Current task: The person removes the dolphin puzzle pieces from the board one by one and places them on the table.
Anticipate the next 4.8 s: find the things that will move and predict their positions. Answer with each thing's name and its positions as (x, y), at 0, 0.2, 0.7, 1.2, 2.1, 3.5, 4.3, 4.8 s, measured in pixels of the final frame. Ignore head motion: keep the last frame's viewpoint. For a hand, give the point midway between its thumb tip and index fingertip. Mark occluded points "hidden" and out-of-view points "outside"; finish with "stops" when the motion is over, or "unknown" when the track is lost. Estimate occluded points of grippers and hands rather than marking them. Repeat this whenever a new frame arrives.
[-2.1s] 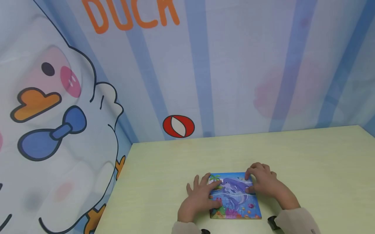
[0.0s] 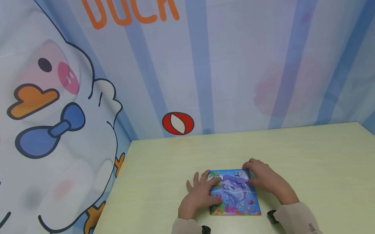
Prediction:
blue and purple corner puzzle piece: (243, 175) (243, 175) (250, 170) (258, 165) (280, 161) (292, 173) stops
right hand: (239, 172) (240, 170) (247, 166) (256, 162) (276, 157) (288, 167) (288, 164) (278, 162)

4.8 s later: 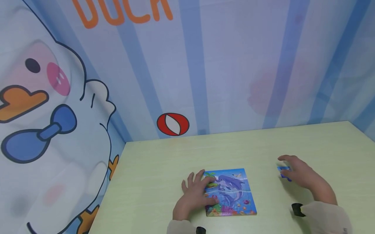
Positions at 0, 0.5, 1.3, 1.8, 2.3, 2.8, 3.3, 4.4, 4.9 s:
right hand: (272, 161) (263, 161) (249, 167) (244, 168) (239, 168) (233, 175) (230, 175) stops

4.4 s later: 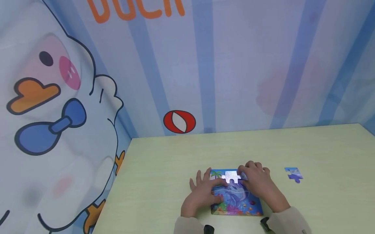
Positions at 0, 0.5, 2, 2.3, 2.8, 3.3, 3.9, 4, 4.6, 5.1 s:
purple dolphin edge puzzle piece: (231, 176) (232, 176) (231, 176) (233, 173) (239, 168) (244, 166) (250, 163) (251, 163) (257, 161) (261, 162)
right hand: (235, 175) (235, 174) (233, 170) (236, 169) (241, 164) (246, 162) (251, 160) (253, 160) (258, 158) (262, 159)

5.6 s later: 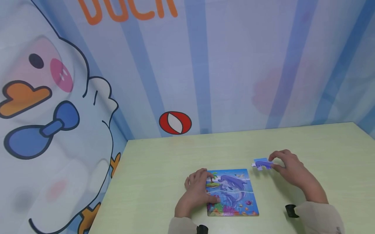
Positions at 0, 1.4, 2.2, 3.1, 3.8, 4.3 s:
purple dolphin edge puzzle piece: (262, 164) (270, 170) stops
right hand: (264, 161) (270, 165) (272, 169) (273, 168) (273, 168) (267, 164)

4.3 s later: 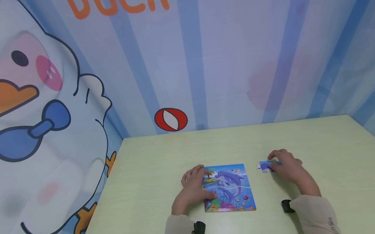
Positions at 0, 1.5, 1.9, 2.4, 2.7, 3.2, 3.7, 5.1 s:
right hand: (263, 159) (243, 158) (239, 160) (234, 163) (231, 164) (226, 170) (220, 174) (219, 178)

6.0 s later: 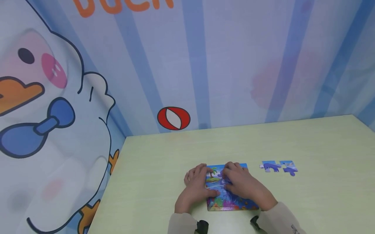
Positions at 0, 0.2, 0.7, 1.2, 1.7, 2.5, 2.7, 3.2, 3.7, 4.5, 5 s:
palm tree corner puzzle piece: (214, 174) (214, 174) (214, 174) (214, 174) (214, 174) (215, 175) (215, 174) (216, 174) (218, 174) (221, 177) (222, 178)

